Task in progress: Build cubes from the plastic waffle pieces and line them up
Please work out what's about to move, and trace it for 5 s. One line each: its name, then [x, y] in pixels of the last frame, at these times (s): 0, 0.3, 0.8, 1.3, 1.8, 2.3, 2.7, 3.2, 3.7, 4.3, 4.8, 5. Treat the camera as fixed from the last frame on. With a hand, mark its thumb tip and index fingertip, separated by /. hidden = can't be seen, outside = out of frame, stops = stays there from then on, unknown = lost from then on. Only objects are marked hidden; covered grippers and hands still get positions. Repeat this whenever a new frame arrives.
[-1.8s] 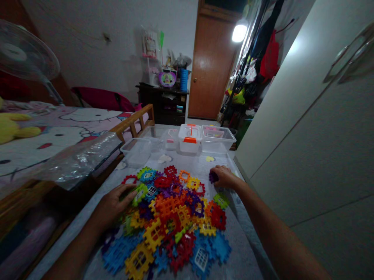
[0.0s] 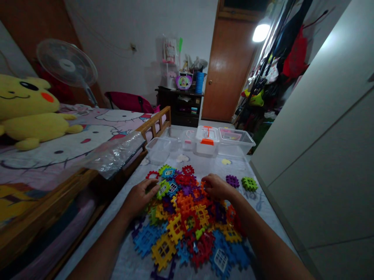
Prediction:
orange waffle piece: [204, 184] [208, 183] [204, 192] [190, 199] [210, 178] [205, 191] [206, 189] [218, 173] [216, 178] stops
right hand: [209, 190]/[202, 187] [208, 179]/[202, 180] [209, 192]/[201, 189] [191, 203]/[185, 202] [212, 175]/[212, 174] [211, 188]/[209, 187] [205, 198]/[204, 187] [218, 179]/[215, 167] [219, 185]/[214, 173] [203, 196]/[198, 182] [210, 179]/[202, 180] [213, 180]/[209, 179]

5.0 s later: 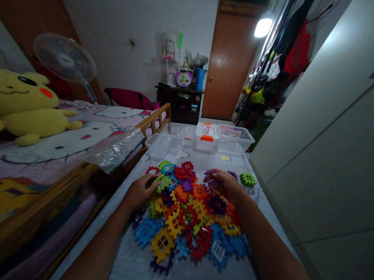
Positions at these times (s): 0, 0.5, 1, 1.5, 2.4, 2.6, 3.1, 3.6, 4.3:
solid purple waffle piece: [187, 186] [187, 186] [185, 188] [189, 184] [199, 187] [199, 186] [231, 169] [230, 175] [231, 175]
right hand: [212, 175]/[208, 174] [206, 183]/[202, 175] [189, 193]/[182, 189] [196, 189]/[192, 186] [197, 195]/[197, 183] [199, 195]/[196, 181] [230, 176]/[226, 161] [233, 182]/[228, 169] [234, 181]/[230, 172]

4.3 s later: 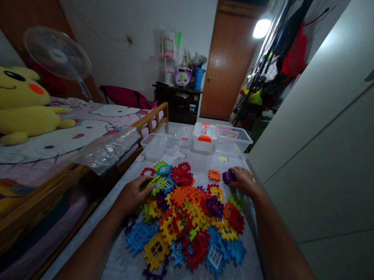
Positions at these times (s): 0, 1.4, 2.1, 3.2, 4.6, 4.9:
left hand: [157, 185]/[156, 180] [153, 180]/[155, 175] [147, 175]/[151, 171] [144, 173]/[149, 178] [148, 177]/[150, 177] [148, 177]/[149, 177]
right hand: [232, 183]/[228, 173] [175, 165]/[175, 160] [154, 184]/[148, 175] [185, 178]/[178, 177] [198, 189]/[188, 180] [197, 186]/[193, 181]

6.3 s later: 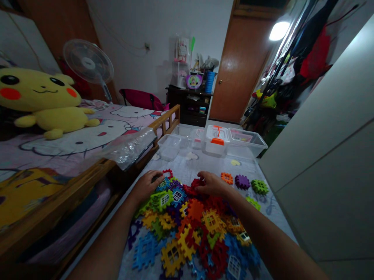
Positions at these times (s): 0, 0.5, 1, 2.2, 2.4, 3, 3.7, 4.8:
red waffle piece: [198, 184] [210, 169] [211, 175] [211, 175] [211, 175] [211, 175] [208, 174] [213, 176]
right hand: [198, 189]/[197, 178] [210, 176]/[208, 165] [216, 170]/[215, 160] [233, 200]/[229, 196] [234, 204]/[228, 192] [235, 200]/[228, 194] [211, 181]/[207, 167] [235, 210]/[227, 190]

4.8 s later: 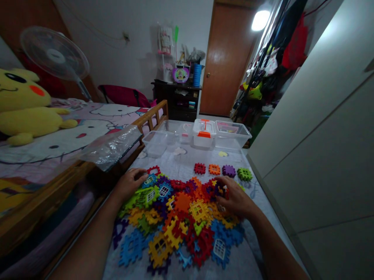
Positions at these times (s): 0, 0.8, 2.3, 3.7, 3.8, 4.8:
dark purple waffle frame: [219, 191] [215, 194] [214, 192] [225, 203] stops
right hand: [221, 197]/[214, 180] [218, 198]/[208, 183] [214, 193]/[209, 186] [228, 193]/[224, 193] [229, 194]/[225, 192] [228, 214]/[218, 195]

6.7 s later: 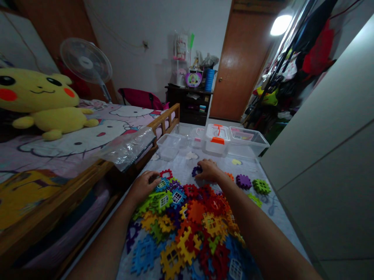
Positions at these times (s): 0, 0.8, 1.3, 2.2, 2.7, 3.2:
right hand: [197, 176]/[198, 167] [229, 167]/[226, 158] [257, 202]/[254, 200] [245, 204]/[246, 203] [241, 216]/[238, 202] [245, 219]/[235, 206]

